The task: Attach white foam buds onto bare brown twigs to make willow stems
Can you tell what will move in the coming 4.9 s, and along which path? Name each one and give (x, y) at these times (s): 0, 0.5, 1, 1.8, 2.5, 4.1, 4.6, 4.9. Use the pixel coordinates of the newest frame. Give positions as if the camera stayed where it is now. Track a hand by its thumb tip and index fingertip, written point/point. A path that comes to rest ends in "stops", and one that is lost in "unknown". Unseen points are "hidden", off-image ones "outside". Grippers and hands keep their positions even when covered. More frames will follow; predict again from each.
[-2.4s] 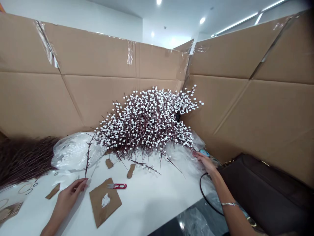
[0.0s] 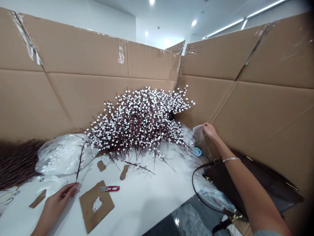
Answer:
clear empty plastic bag: (197, 141) (185, 148) (185, 152) (184, 152) (188, 152) stops
right hand: (198, 127)/(200, 128) (178, 151)/(179, 148) (178, 155)/(176, 152) (167, 163)/(165, 154) (174, 159)/(171, 157) (181, 140)/(185, 135) (182, 138)/(184, 135) (180, 137)/(182, 134)

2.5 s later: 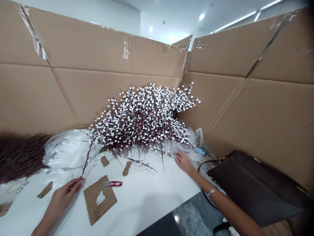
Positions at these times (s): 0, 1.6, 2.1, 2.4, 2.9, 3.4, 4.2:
left hand: (80, 183)/(81, 179) (79, 182)/(82, 180) (79, 182)/(81, 179) (79, 182)/(80, 179) (79, 181)/(81, 179) (79, 181)/(81, 180) (75, 180)/(78, 179)
right hand: (176, 157)/(173, 155) (185, 139)/(188, 133) (186, 137)/(188, 134) (184, 135)/(186, 133) (188, 137)/(189, 133) (175, 131)/(177, 133) (164, 163)/(167, 168)

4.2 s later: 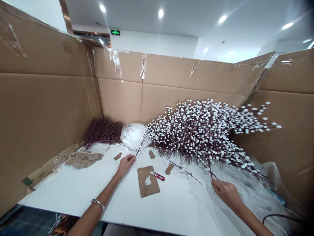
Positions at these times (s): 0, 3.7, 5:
torn irregular cardboard scrap: (89, 159) (103, 165) (110, 160)
rectangular corrugated cardboard scrap: (75, 159) (75, 159) (69, 152)
left hand: (135, 157)/(135, 159) (103, 166)/(102, 163) (75, 145)/(65, 143)

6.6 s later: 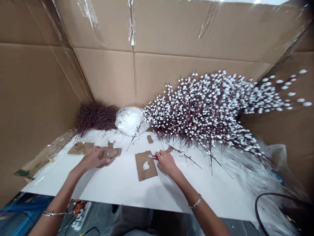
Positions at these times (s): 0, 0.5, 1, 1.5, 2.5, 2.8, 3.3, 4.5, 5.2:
red thread snips: (154, 157) (161, 151) (167, 149) (165, 150) (161, 150) (160, 150) (156, 151) stops
torn irregular cardboard scrap: (109, 155) (120, 151) (155, 149) (153, 148) (150, 147) (149, 147) (151, 148) stops
left hand: (110, 159)/(107, 149) (122, 151)/(119, 150) (154, 145)/(154, 149) (152, 146)/(152, 149) (147, 145)/(147, 149) (147, 145)/(145, 151) (149, 148)/(144, 154) (150, 149)/(148, 154) (150, 149)/(149, 154)
right hand: (162, 161)/(157, 158) (160, 153)/(161, 154) (161, 148)/(160, 149) (159, 148)/(161, 153) unknown

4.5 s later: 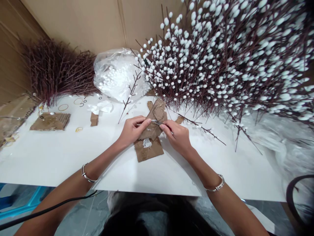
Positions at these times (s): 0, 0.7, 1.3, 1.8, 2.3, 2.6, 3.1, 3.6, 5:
left hand: (152, 121)/(150, 128) (152, 122)/(150, 128) (152, 121)/(151, 125) (152, 122)/(146, 129) (152, 123)/(145, 130) (152, 123)/(145, 130) (152, 123)/(147, 130) (149, 120)/(149, 125) (150, 123)/(153, 116)
right hand: (162, 125)/(162, 128) (163, 124)/(164, 129) (164, 123)/(164, 128) (163, 124)/(164, 128) (163, 125)/(163, 130) (163, 125)/(163, 129) (163, 125)/(163, 130) (163, 125)/(163, 130) (163, 125)/(158, 134)

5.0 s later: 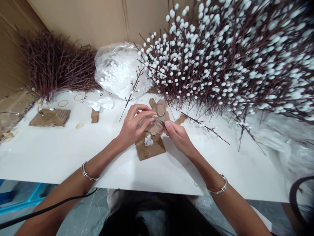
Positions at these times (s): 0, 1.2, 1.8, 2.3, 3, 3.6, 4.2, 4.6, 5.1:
red thread snips: (162, 123) (161, 124) (159, 127) (166, 121) (170, 123) (169, 127) stops
torn irregular cardboard scrap: (156, 119) (154, 121) (154, 121) (156, 121) (155, 125) (155, 128) stops
left hand: (153, 120)/(156, 114) (147, 111)/(146, 114) (145, 111)/(143, 117) (149, 118)/(148, 115) (151, 118)/(153, 116) (151, 121)/(154, 118) stops
right hand: (167, 122)/(161, 132) (164, 123)/(160, 133) (161, 125)/(161, 135) (167, 121)/(167, 128) (166, 122)/(165, 121) (166, 127)/(162, 124) stops

